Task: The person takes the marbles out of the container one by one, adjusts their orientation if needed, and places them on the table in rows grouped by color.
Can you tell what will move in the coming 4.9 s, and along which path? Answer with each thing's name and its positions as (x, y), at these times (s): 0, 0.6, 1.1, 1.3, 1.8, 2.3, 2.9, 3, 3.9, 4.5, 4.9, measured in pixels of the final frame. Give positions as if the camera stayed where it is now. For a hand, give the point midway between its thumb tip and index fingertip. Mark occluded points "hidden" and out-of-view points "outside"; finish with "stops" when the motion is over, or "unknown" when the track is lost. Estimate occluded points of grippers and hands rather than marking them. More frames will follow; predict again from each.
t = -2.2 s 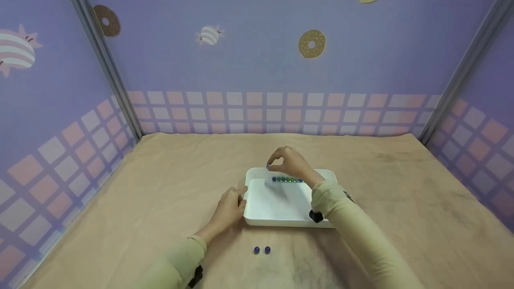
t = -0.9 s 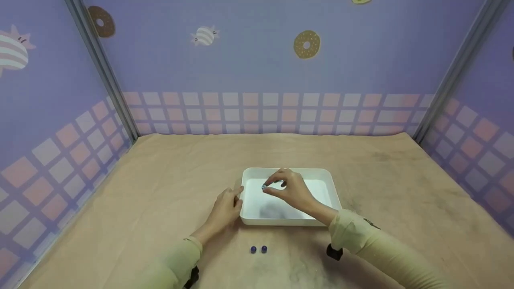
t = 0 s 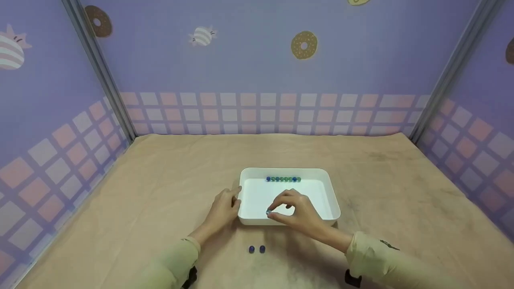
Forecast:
blue glass marble: (268, 213) (273, 227) (272, 237) (272, 240) (272, 244) (272, 247) (271, 248) (271, 248) (272, 247) stops
right hand: (265, 210) (269, 224) (269, 234) (269, 238) (270, 240) (269, 243) stops

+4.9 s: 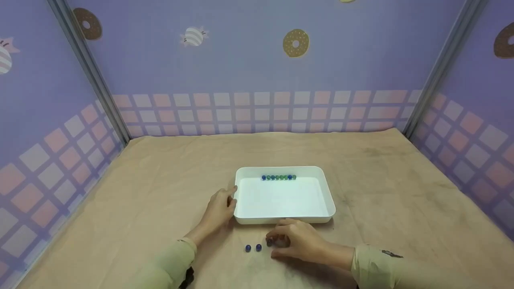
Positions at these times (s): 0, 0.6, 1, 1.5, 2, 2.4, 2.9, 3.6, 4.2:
right hand: (265, 243) (266, 241) (267, 235) (270, 224) (272, 203) (271, 186) (269, 178) (266, 162) (263, 167)

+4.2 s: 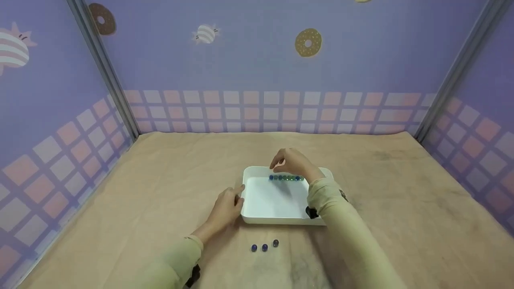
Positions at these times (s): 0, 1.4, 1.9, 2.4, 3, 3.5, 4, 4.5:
blue glass marble: (271, 177) (271, 178) (271, 173) (272, 173) (276, 177) (279, 193) (284, 214) (286, 227)
right hand: (270, 167) (270, 175) (269, 171) (269, 170) (272, 175) (275, 190) (280, 212) (283, 225)

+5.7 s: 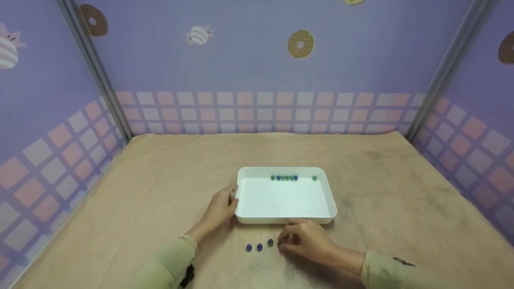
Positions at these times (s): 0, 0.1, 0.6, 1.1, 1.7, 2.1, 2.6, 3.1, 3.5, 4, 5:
right hand: (276, 241) (276, 241) (277, 243) (276, 243) (276, 242) (276, 243) (279, 238) (282, 218) (284, 197) (282, 181) (279, 165)

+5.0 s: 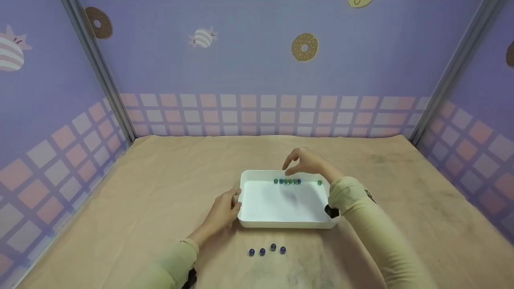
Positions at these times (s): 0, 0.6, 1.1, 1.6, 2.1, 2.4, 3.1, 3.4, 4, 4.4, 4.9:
blue glass marble: (281, 181) (281, 181) (281, 181) (281, 181) (281, 181) (281, 180) (283, 167) (281, 169) (286, 191) (287, 216) (293, 233)
right hand: (282, 169) (280, 171) (279, 176) (278, 180) (279, 180) (279, 179) (279, 165) (278, 167) (283, 189) (283, 212) (290, 230)

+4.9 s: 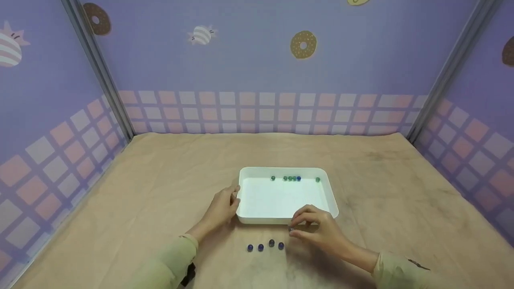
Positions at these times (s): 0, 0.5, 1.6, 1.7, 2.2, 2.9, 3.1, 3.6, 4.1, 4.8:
blue glass marble: (291, 230) (290, 240) (290, 246) stops
right hand: (287, 226) (287, 237) (286, 243) (286, 243) (285, 241) (284, 241) (285, 240) (289, 232) (294, 216) (301, 188)

